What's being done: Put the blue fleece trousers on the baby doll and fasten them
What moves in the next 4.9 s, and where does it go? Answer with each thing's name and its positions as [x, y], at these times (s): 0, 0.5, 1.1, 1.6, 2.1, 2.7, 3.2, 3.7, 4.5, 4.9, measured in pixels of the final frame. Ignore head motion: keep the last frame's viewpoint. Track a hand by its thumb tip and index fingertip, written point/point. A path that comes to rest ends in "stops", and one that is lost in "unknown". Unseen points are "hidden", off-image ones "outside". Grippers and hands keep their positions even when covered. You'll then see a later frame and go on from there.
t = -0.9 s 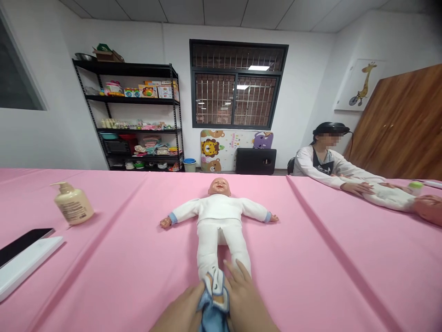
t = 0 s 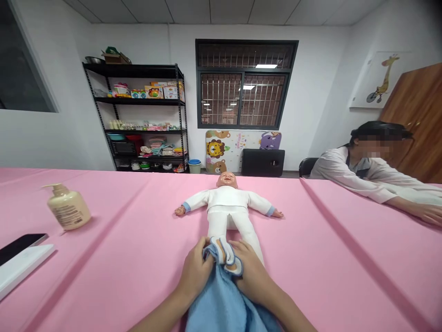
blue fleece trousers: [222, 295] [223, 292] [228, 282] [222, 291] [218, 301] [227, 293] [220, 302] [221, 283] [205, 271] [209, 279]
baby doll in white top: [228, 206] [228, 207] [229, 212] [231, 216] [233, 220] [232, 219] [226, 224] [223, 220] stops
left hand: [214, 247]/[215, 249] [210, 238]/[211, 235] [212, 237]/[218, 240] [219, 243]/[219, 259] [210, 234]/[212, 232] [214, 236]/[217, 240] [212, 233]/[215, 238] [213, 241]/[211, 226] [188, 235]/[197, 219] [213, 245]/[204, 213]
right hand: [238, 272]/[219, 254] [235, 269]/[218, 252] [252, 244]/[242, 232] [234, 276]/[225, 258] [227, 289]/[219, 261] [239, 252]/[228, 235] [229, 267]/[218, 269] [236, 239]/[234, 236] [242, 233]/[231, 231] [247, 234]/[222, 229]

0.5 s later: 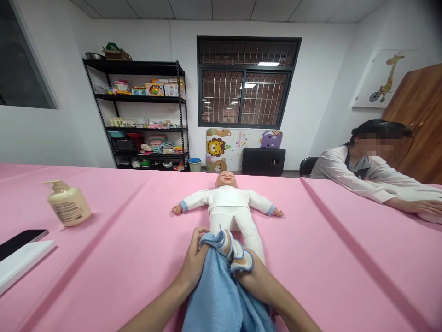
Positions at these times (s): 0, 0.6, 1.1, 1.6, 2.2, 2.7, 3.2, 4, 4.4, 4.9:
blue fleece trousers: [222, 290] [228, 280] [221, 289] [217, 299] [227, 291] [219, 300] [221, 281] [205, 269] [209, 277] [206, 290]
baby doll in white top: [229, 206] [229, 210] [231, 215] [233, 218] [232, 217] [227, 223] [223, 219] [218, 217] stops
left hand: [210, 236]/[211, 233] [212, 236]/[218, 239] [219, 242]/[218, 257] [210, 232]/[212, 230] [214, 234]/[217, 238] [212, 231]/[215, 236] [213, 240]/[211, 224] [188, 233]/[197, 217] [213, 243]/[204, 211] [214, 255]/[218, 264]
right hand: [235, 267]/[218, 250] [252, 243]/[242, 230] [234, 274]/[224, 257] [226, 287]/[219, 259] [239, 251]/[228, 233] [229, 265]/[218, 267] [236, 238]/[235, 234] [242, 232]/[231, 230] [247, 233]/[222, 227] [226, 257]/[224, 241]

